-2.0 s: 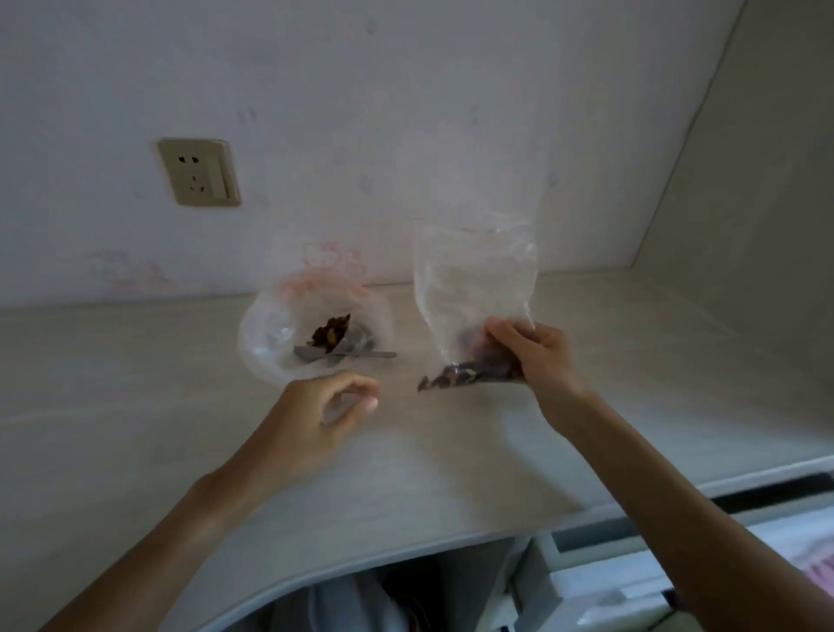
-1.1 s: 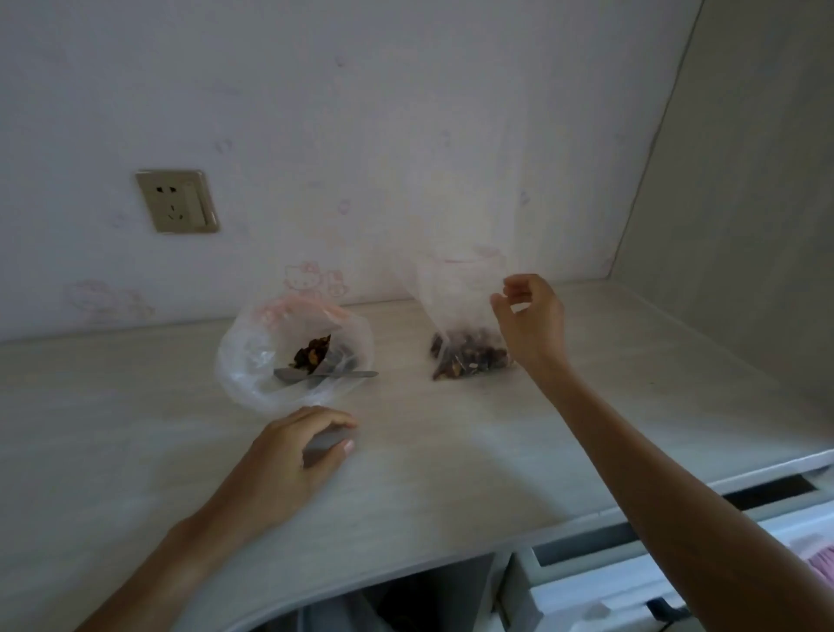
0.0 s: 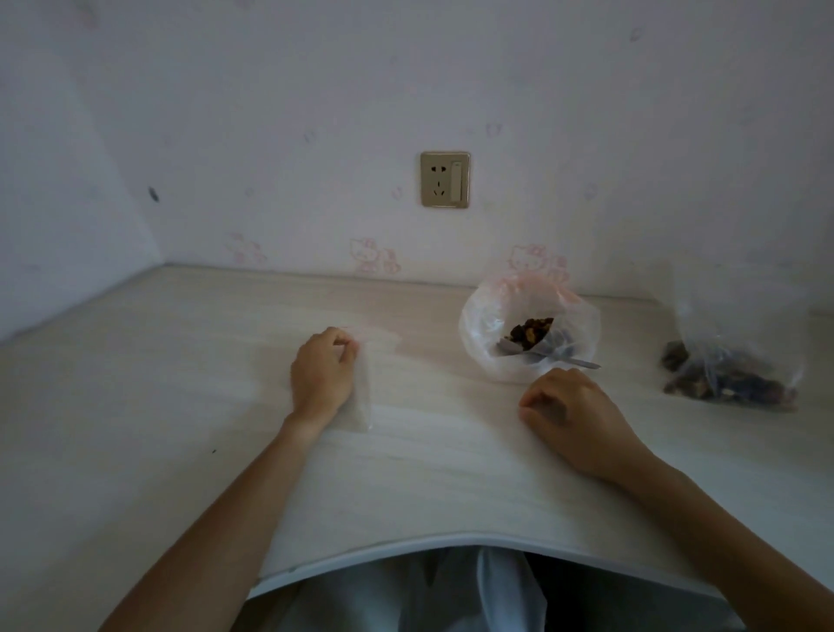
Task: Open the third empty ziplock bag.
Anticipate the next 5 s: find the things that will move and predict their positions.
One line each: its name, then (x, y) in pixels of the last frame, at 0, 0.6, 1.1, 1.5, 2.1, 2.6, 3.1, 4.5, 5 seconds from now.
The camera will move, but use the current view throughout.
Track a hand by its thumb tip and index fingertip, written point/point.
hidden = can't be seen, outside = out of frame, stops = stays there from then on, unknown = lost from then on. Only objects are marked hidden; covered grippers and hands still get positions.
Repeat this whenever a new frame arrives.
small clear ziplock bag: (349, 384) (508, 370) (548, 373) (541, 367) (581, 317) (589, 321) (574, 320) (565, 318) (562, 340)
left hand: (354, 344)/(352, 348) (510, 336)/(503, 329) (525, 290)/(511, 315) (516, 313)/(507, 314) (529, 298)/(533, 299) (527, 306)/(541, 307) (562, 331)/(549, 317) (516, 324)/(530, 325) (509, 321)/(528, 322)
right hand: (526, 413)/(526, 410) (531, 309)/(512, 319) (557, 319)/(548, 307) (587, 320)/(564, 315) (633, 299)/(623, 299) (640, 312)/(588, 301) (582, 337)/(604, 332) (610, 321)/(584, 306) (618, 339)/(581, 326)

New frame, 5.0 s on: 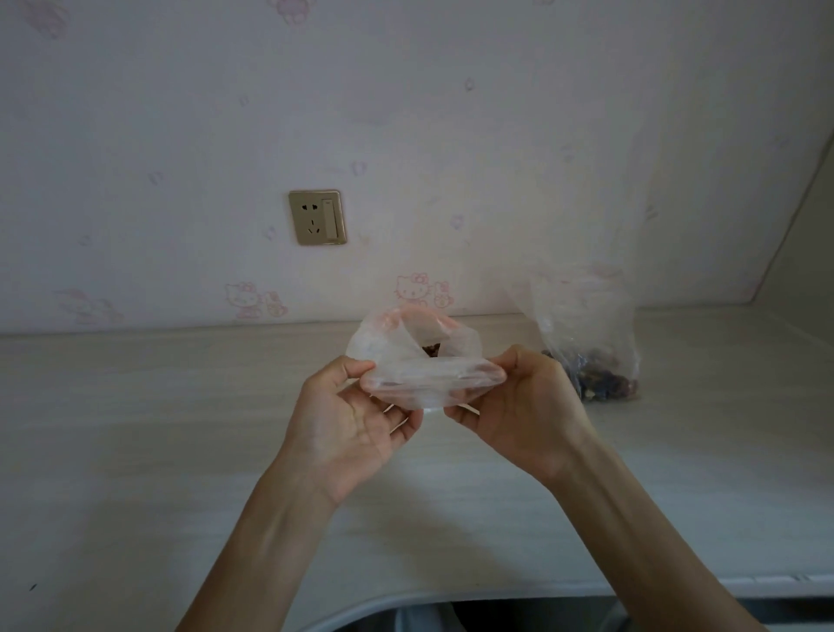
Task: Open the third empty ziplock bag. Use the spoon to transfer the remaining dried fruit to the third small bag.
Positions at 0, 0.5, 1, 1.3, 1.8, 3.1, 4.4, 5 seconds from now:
small clear ziplock bag: (431, 378) (433, 374) (432, 370) (433, 378) (436, 381) (444, 404) (434, 444) (452, 453)
left hand: (381, 364)/(402, 361) (426, 374)/(393, 398) (388, 375)/(384, 372) (394, 378)/(392, 375) (401, 377)/(409, 382) (387, 401)/(423, 388) (438, 483)/(410, 454) (401, 379)/(397, 385)
right hand: (485, 367)/(451, 358) (450, 378)/(450, 373) (474, 373)/(493, 367) (468, 383)/(473, 375) (473, 373)/(444, 366) (483, 392)/(470, 376) (449, 470)/(442, 440) (473, 375)/(486, 376)

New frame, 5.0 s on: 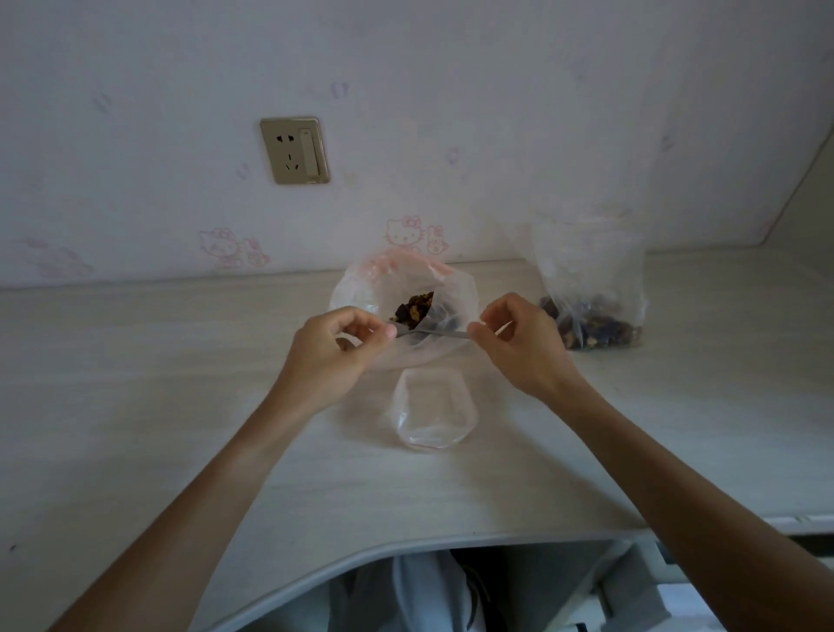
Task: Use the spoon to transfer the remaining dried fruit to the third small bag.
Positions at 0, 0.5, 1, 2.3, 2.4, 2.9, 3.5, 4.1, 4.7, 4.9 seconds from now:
small clear ziplock bag: (434, 409) (434, 409) (434, 409) (434, 409) (434, 409) (434, 409) (434, 409) (453, 408) (445, 408) (445, 408)
metal spoon: (440, 332) (432, 331) (455, 311) (467, 301) (461, 308) (468, 301) (486, 302) (500, 386) (486, 325) (476, 307)
white and pink plastic bag of dried fruit: (404, 308) (404, 308) (408, 313) (436, 321) (438, 323) (439, 317) stops
left hand: (392, 327)/(388, 333) (405, 297)/(456, 249) (431, 282)/(426, 287) (403, 289)/(396, 299) (406, 288)/(400, 300) (403, 285)/(394, 274) (451, 388)/(422, 391) (422, 374)/(421, 388) (399, 326)/(378, 365) (408, 286)/(381, 318)
right hand: (470, 322)/(483, 323) (441, 333)/(471, 343) (475, 300)/(467, 294) (499, 278)/(481, 295) (488, 288)/(472, 302) (507, 285)/(488, 295) (531, 279)/(512, 294) (535, 362)/(514, 379) (534, 297)/(508, 317) (518, 283)/(497, 300)

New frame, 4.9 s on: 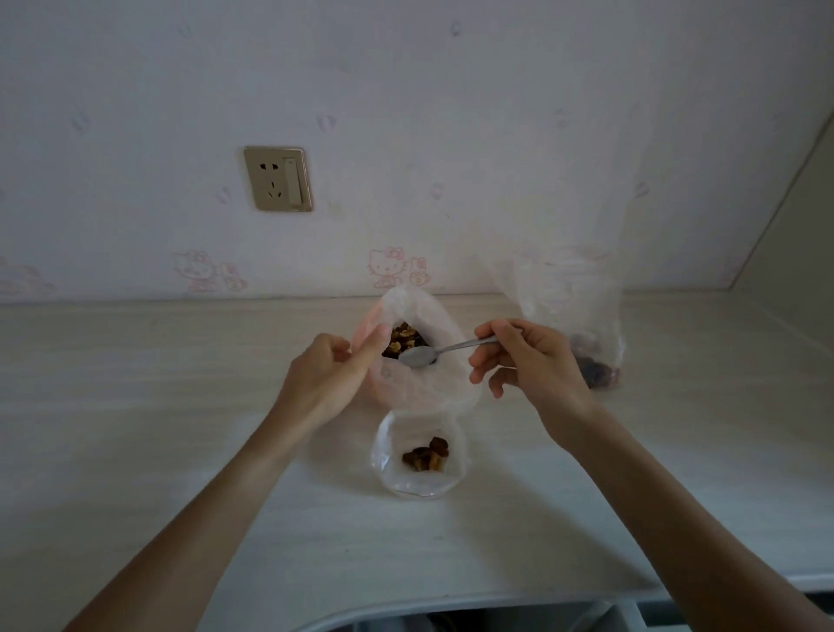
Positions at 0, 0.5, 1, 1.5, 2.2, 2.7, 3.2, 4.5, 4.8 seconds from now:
metal spoon: (456, 347) (454, 344) (441, 353) (439, 351) (466, 353) (487, 420) (483, 419) (440, 350) (435, 346)
left hand: (386, 325)/(359, 353) (372, 369)/(371, 345) (382, 353)/(376, 329) (370, 362)/(374, 329) (348, 355)/(334, 349) (387, 430)/(388, 436) (385, 418)/(385, 423) (383, 342)/(385, 337) (373, 333)/(381, 341)
right hand: (498, 324)/(477, 340) (481, 311)/(467, 333) (475, 330)/(459, 347) (466, 336)/(447, 348) (521, 325)/(496, 343) (527, 390)/(504, 410) (529, 381)/(508, 410) (479, 323)/(460, 343) (467, 324)/(448, 341)

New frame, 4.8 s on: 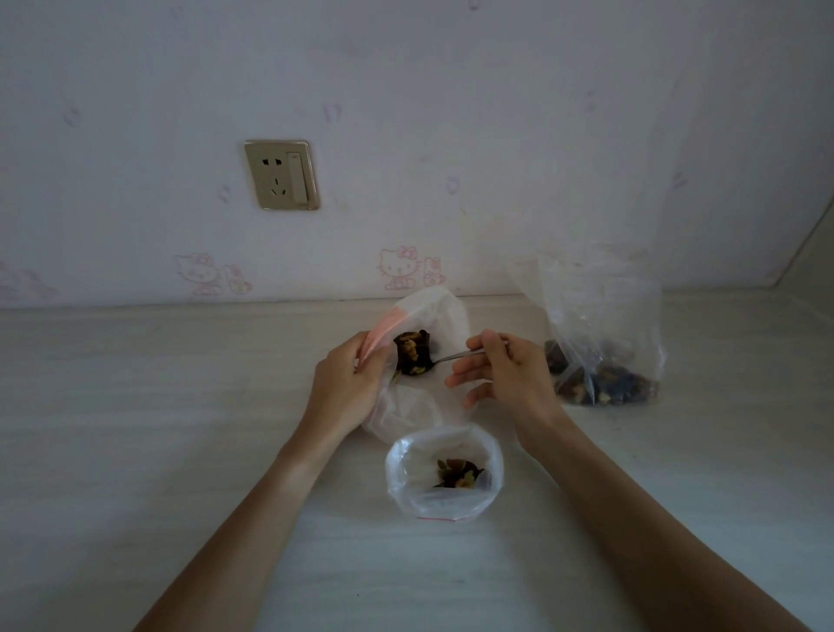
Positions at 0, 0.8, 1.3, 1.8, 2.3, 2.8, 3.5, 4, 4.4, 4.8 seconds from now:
metal spoon: (452, 356) (461, 344) (507, 438) (488, 439) (462, 363) (456, 358) (455, 353) (445, 355) stops
white and pink plastic bag of dried fruit: (417, 361) (406, 365) (410, 369) (410, 369) (410, 369) (414, 365) (414, 366) (407, 367) (405, 369) (400, 368)
left hand: (384, 341)/(394, 350) (369, 355)/(358, 329) (410, 442)/(405, 466) (398, 441)/(401, 461) (363, 345)/(338, 366) (378, 355)/(381, 353) (377, 350)/(385, 350) (372, 333)/(388, 346) (378, 332)/(395, 335) (367, 333)/(378, 344)
right hand: (488, 332)/(467, 351) (513, 320)/(486, 338) (576, 396)/(540, 422) (557, 391)/(522, 420) (511, 322)/(487, 350) (476, 336)/(462, 354) (486, 334)/(471, 345) (475, 339)/(458, 349) (470, 339)/(454, 349) (478, 336)/(458, 346)

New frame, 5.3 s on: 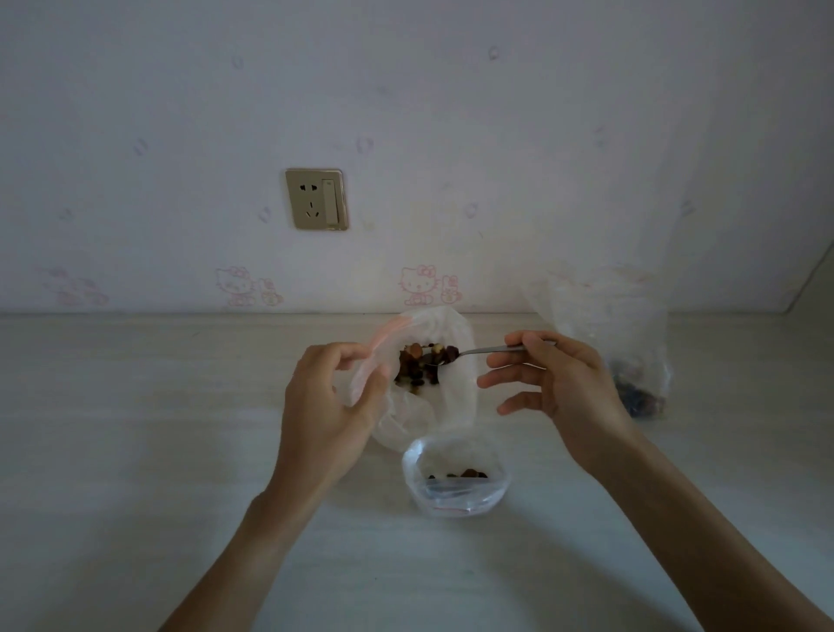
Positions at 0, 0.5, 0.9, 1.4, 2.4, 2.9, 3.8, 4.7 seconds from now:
metal spoon: (482, 351) (528, 440) (525, 447) (480, 369) (462, 362) (458, 363) (488, 351) (509, 434)
left hand: (383, 371)/(374, 358) (424, 451)/(423, 467) (417, 441)/(418, 457) (404, 333)/(371, 323) (408, 325)/(409, 340) (407, 325)/(416, 347) (398, 342)/(384, 320) (415, 439)/(419, 453)
right hand: (526, 338)/(503, 346) (570, 416)/(545, 432) (586, 421)/(549, 433) (521, 351)/(500, 363) (489, 347)/(474, 354) (483, 348)/(467, 356) (534, 335)/(509, 345) (563, 405)/(532, 421)

